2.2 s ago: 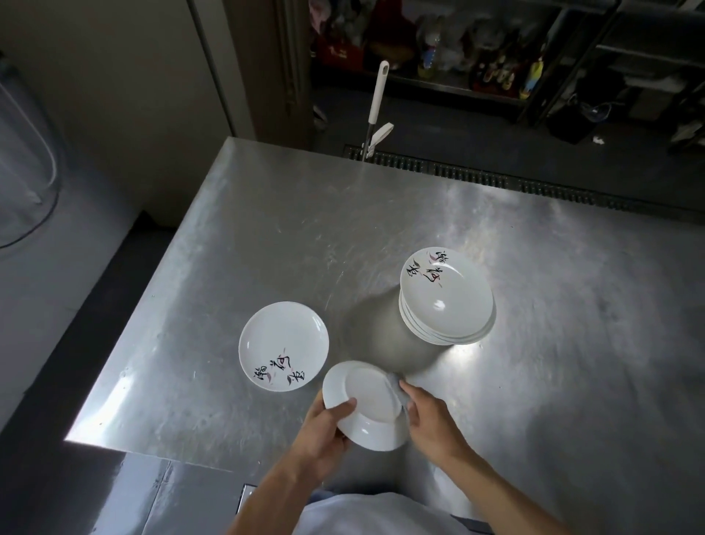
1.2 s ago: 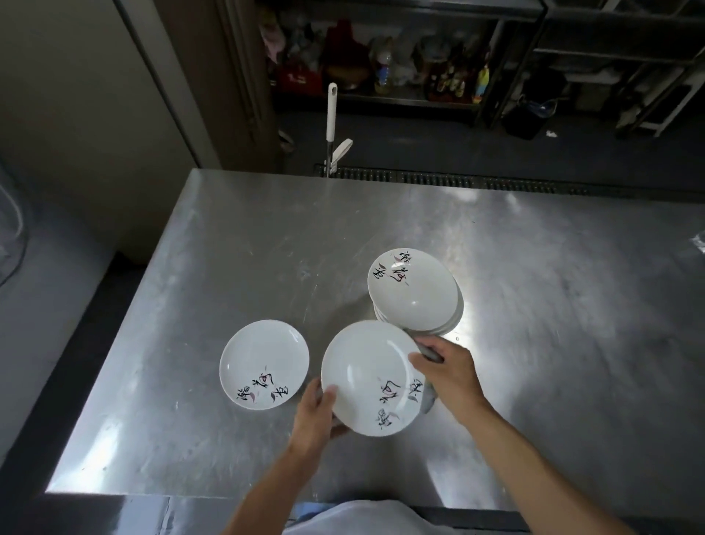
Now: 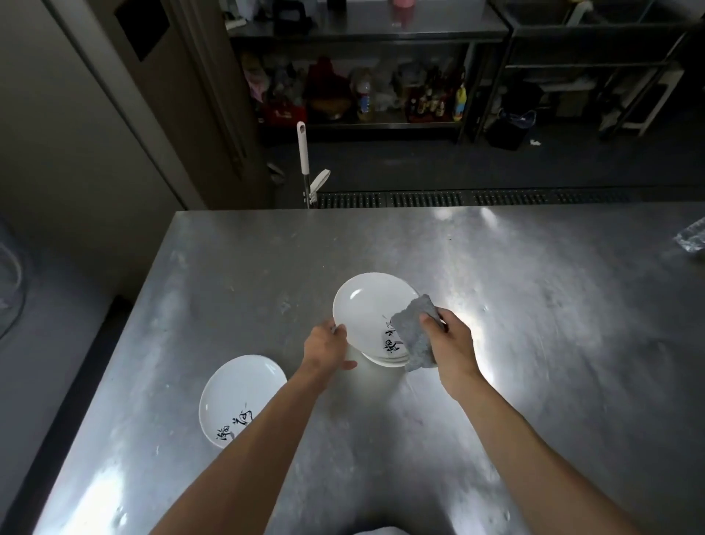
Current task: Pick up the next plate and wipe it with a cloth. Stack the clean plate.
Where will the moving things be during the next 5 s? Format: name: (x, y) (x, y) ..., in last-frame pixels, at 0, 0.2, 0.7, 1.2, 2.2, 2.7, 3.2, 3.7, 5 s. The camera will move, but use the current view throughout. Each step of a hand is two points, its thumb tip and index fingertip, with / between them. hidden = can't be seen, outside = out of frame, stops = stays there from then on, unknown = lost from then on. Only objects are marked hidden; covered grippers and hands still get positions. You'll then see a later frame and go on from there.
white plate with black calligraphy: (242, 399) (242, 399) (243, 401) (244, 400) (353, 440) (355, 447) (352, 444) (350, 447) (346, 465)
gray cloth: (415, 329) (397, 331) (289, 380) (282, 394) (350, 429) (354, 426) (342, 452) (351, 415) (314, 445)
left hand: (339, 329)/(346, 327) (347, 331)/(354, 330) (198, 438)/(202, 417) (199, 440)/(212, 426) (320, 460)/(326, 427) (316, 462)/(323, 428) (311, 464)/(315, 423) (317, 464)/(316, 423) (319, 481)/(324, 446)
right hand: (423, 318)/(420, 313) (401, 318)/(396, 314) (288, 366)/(286, 371) (280, 384)/(282, 390) (352, 450)/(346, 414) (355, 454)/(345, 413) (359, 459)/(335, 443) (359, 438)/(341, 398) (344, 459)/(310, 437)

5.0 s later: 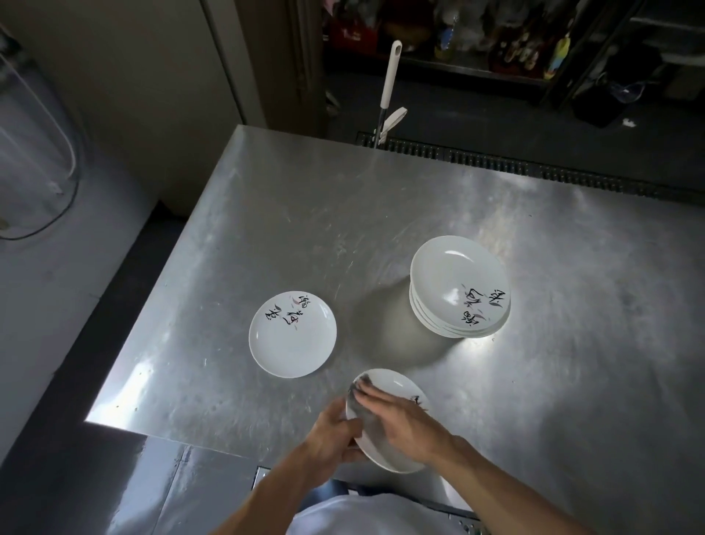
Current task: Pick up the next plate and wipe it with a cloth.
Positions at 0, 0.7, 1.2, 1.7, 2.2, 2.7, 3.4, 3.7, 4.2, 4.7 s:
white plate with black calligraphy: (389, 420) (386, 417) (373, 402) (381, 410) (382, 400) (378, 376) (384, 414) (383, 415) (387, 418) (390, 423)
gray cloth: (359, 394) (379, 390) (383, 379) (391, 382) (374, 414) (399, 363) (369, 403) (384, 382) (399, 391) (353, 393)
left hand: (365, 430)/(370, 398) (359, 427)/(369, 392) (350, 430)/(354, 393) (359, 420)/(364, 386) (353, 408)/(346, 360) (370, 388)/(363, 373) (358, 397)/(370, 399) (357, 398)/(366, 395) (361, 398)/(366, 390) (372, 410)/(373, 394)
right hand: (387, 414)/(356, 386) (397, 413)/(369, 379) (403, 404)/(373, 366) (405, 406)/(379, 369) (390, 424)/(367, 406) (398, 382)/(401, 373) (388, 419)/(369, 394) (400, 391)/(383, 364) (415, 408)/(398, 387) (376, 397)/(354, 379)

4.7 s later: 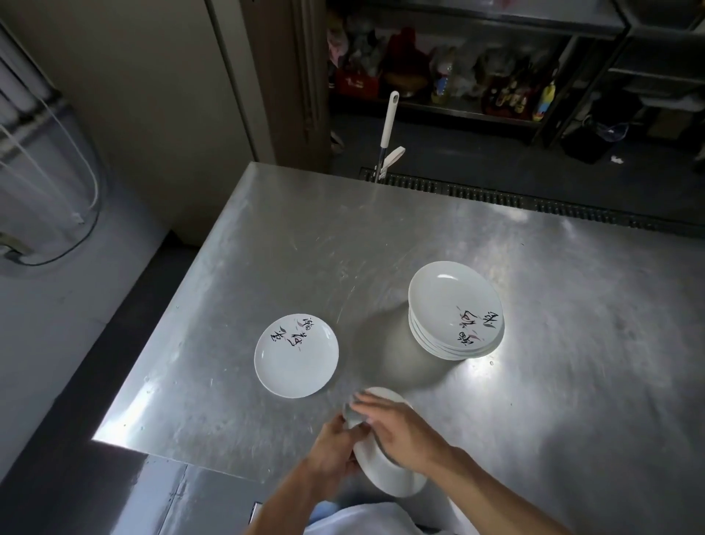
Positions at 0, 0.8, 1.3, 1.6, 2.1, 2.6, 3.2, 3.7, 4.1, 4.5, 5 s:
white plate with black calligraphy: (390, 441) (389, 433) (394, 439) (373, 409) (392, 441) (384, 426) (392, 443) (384, 419) (388, 401) (389, 383) (411, 356)
gray cloth: (354, 411) (354, 408) (354, 415) (392, 379) (360, 403) (395, 389) (354, 405) (397, 412) (372, 400) (394, 373) (473, 330)
left hand: (372, 428)/(373, 413) (375, 448)/(375, 419) (375, 441)/(376, 417) (373, 429)/(364, 417) (383, 444)/(379, 415) (375, 441)/(365, 423) (377, 452)/(378, 425) (370, 423)/(368, 409) (375, 400)/(387, 395) (363, 388)/(367, 389) (370, 369)/(379, 360)
right hand: (376, 416)/(355, 398) (373, 414)/(351, 402) (371, 416)/(350, 406) (401, 384)/(391, 372) (382, 413)/(356, 396) (404, 386)/(390, 377) (380, 415)/(353, 401) (415, 426)/(394, 408) (383, 427)/(367, 389) (409, 390)/(393, 368) (456, 333)/(462, 321)

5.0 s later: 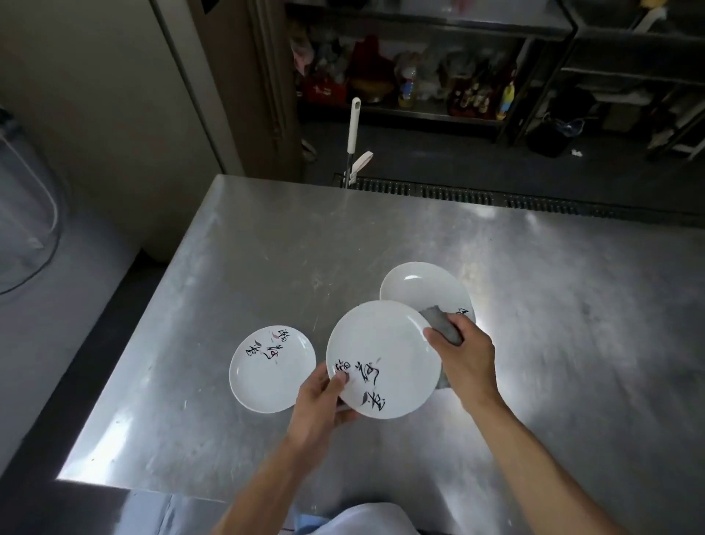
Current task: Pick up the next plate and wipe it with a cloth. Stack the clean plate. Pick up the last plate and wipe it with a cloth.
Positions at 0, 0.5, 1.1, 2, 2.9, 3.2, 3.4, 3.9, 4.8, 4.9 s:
white plate with black calligraphy: (383, 360) (424, 305) (426, 308) (435, 311) stops
white plate with black calligraphy: (272, 368) (272, 368) (272, 368) (272, 368) (273, 367) (278, 370) (302, 379) (368, 397) (363, 411) (368, 411)
gray cloth: (442, 328) (475, 328) (498, 324) (483, 348) (312, 378) (319, 369) (337, 362) (350, 405) (346, 418) (348, 423)
left hand: (344, 376)/(353, 366) (387, 312)/(392, 302) (386, 309)/(390, 302) (392, 296)/(397, 269) (232, 404)/(245, 381) (245, 404)/(250, 377) (268, 405)/(274, 380) (341, 410)/(353, 391) (325, 431)/(345, 406) (336, 425)/(349, 403)
right hand: (426, 333)/(431, 320) (476, 320)/(471, 306) (505, 318)/(502, 306) (490, 332)/(484, 322) (313, 362)/(310, 364) (321, 353)/(313, 355) (338, 360)/(336, 346) (366, 424)/(349, 397) (365, 430)/(346, 395) (368, 444)/(342, 417)

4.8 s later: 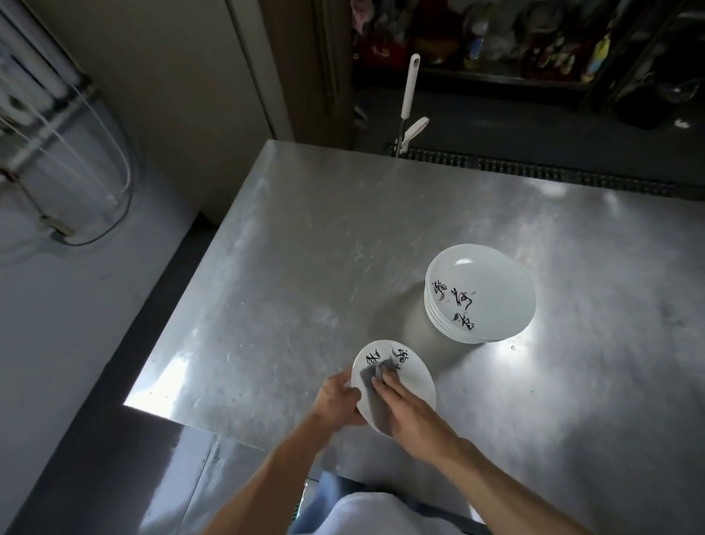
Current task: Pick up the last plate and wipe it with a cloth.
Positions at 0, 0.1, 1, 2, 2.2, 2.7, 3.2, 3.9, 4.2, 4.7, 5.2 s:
white plate with black calligraphy: (393, 387) (398, 388) (393, 401) (382, 404) (378, 411) (377, 411) (367, 409) (375, 420) (377, 417) (371, 417) (370, 430)
gray cloth: (376, 390) (377, 396) (397, 366) (365, 381) (364, 384) (345, 392) (373, 376) (369, 381) (351, 395) (362, 387) (337, 403)
left hand: (354, 401)/(375, 380) (364, 396)/(379, 377) (360, 415)/(365, 379) (364, 416)/(366, 381) (358, 425)/(368, 384) (355, 424)/(363, 394) (352, 435)/(351, 403) (354, 438)/(368, 403) (359, 436)/(366, 406) (349, 438)/(352, 406) (350, 435)/(357, 406)
right hand: (393, 405)/(377, 369) (396, 419)/(371, 389) (401, 394)/(382, 358) (393, 401)/(367, 370) (391, 405)/(366, 371) (355, 415)/(341, 387) (388, 397)/(361, 365) (384, 410)/(361, 372) (362, 421)/(344, 389) (386, 416)/(362, 379) (368, 428)/(334, 402)

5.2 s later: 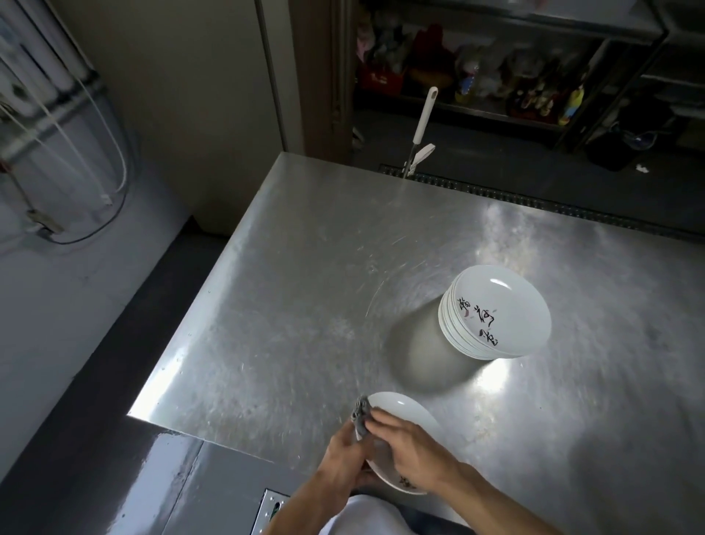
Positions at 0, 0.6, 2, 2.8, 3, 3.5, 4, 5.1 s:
white plate with black calligraphy: (402, 442) (391, 425) (399, 420) (393, 417) (393, 419) (398, 425) (400, 435) (408, 440)
gray cloth: (361, 416) (378, 389) (401, 385) (377, 406) (408, 408) (388, 377) (367, 392) (377, 393)
left hand: (381, 448)/(383, 419) (371, 442)/(375, 400) (379, 407)/(381, 410) (362, 405)/(371, 407) (365, 404)/(369, 405) (379, 410)/(379, 402) (383, 419)/(379, 404) (390, 444)/(390, 419)
right hand: (393, 441)/(358, 415) (398, 411)/(378, 379) (409, 394)/(400, 370) (400, 425)/(372, 397) (435, 435)/(404, 404) (409, 400)/(382, 371) (398, 412)/(367, 386) (401, 402)/(380, 384)

